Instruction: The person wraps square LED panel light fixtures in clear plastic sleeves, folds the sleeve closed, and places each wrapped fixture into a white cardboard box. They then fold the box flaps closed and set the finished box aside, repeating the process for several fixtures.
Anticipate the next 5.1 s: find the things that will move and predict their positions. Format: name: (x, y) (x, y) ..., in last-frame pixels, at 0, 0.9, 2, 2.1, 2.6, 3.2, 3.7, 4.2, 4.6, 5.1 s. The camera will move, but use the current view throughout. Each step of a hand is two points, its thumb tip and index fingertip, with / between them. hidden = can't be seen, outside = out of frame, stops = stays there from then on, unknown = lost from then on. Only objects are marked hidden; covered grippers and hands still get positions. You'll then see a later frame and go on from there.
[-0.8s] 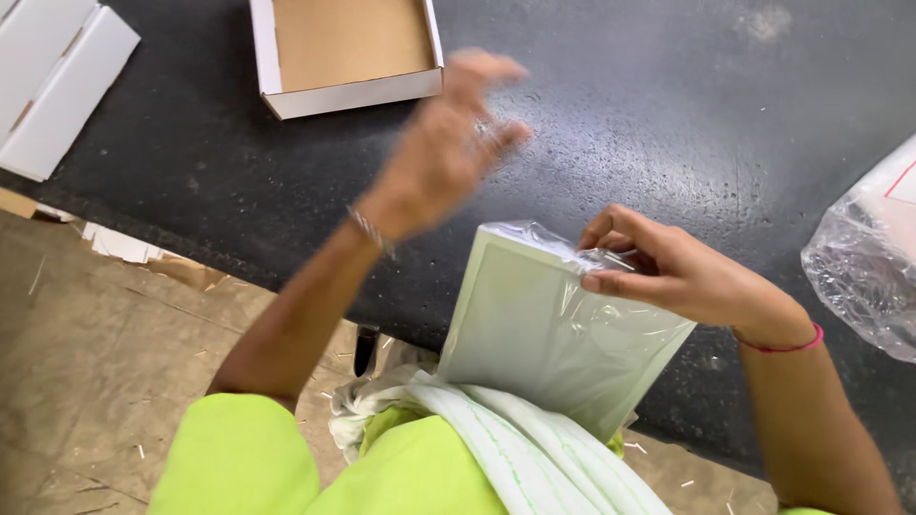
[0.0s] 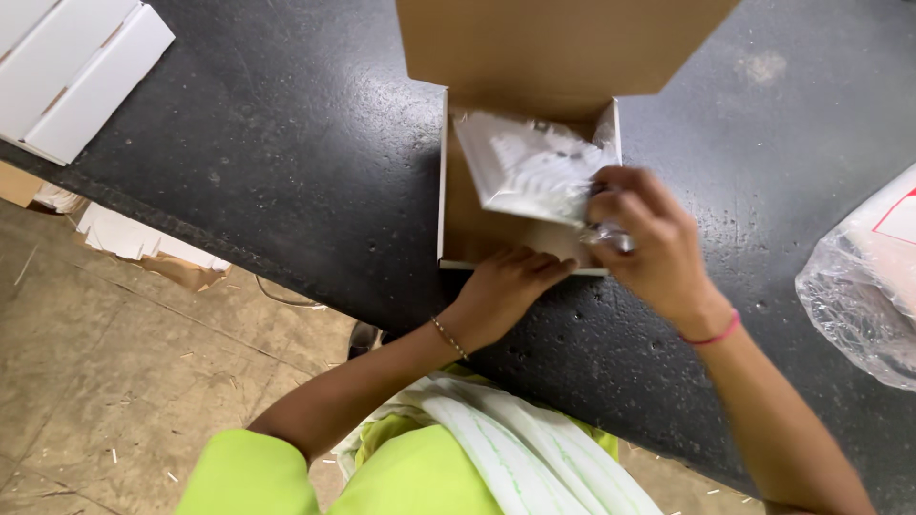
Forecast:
white cardboard box: (530, 179) (543, 177) (549, 181) (549, 179) (547, 159) (583, 58) (576, 38) (574, 41) (577, 39) (587, 18)
left hand: (542, 279)/(570, 261) (437, 9)/outside (438, 197)/(455, 162) (442, 240)/(455, 175) (454, 256)/(459, 185) (481, 37)/outside outside outside outside outside
right hand: (581, 232)/(596, 212) (690, 21)/(711, 5) (644, 227)/(637, 190) (626, 261)/(629, 202) (597, 275)/(620, 205) (721, 45)/(745, 8) outside outside outside (737, 10)/(740, 11)

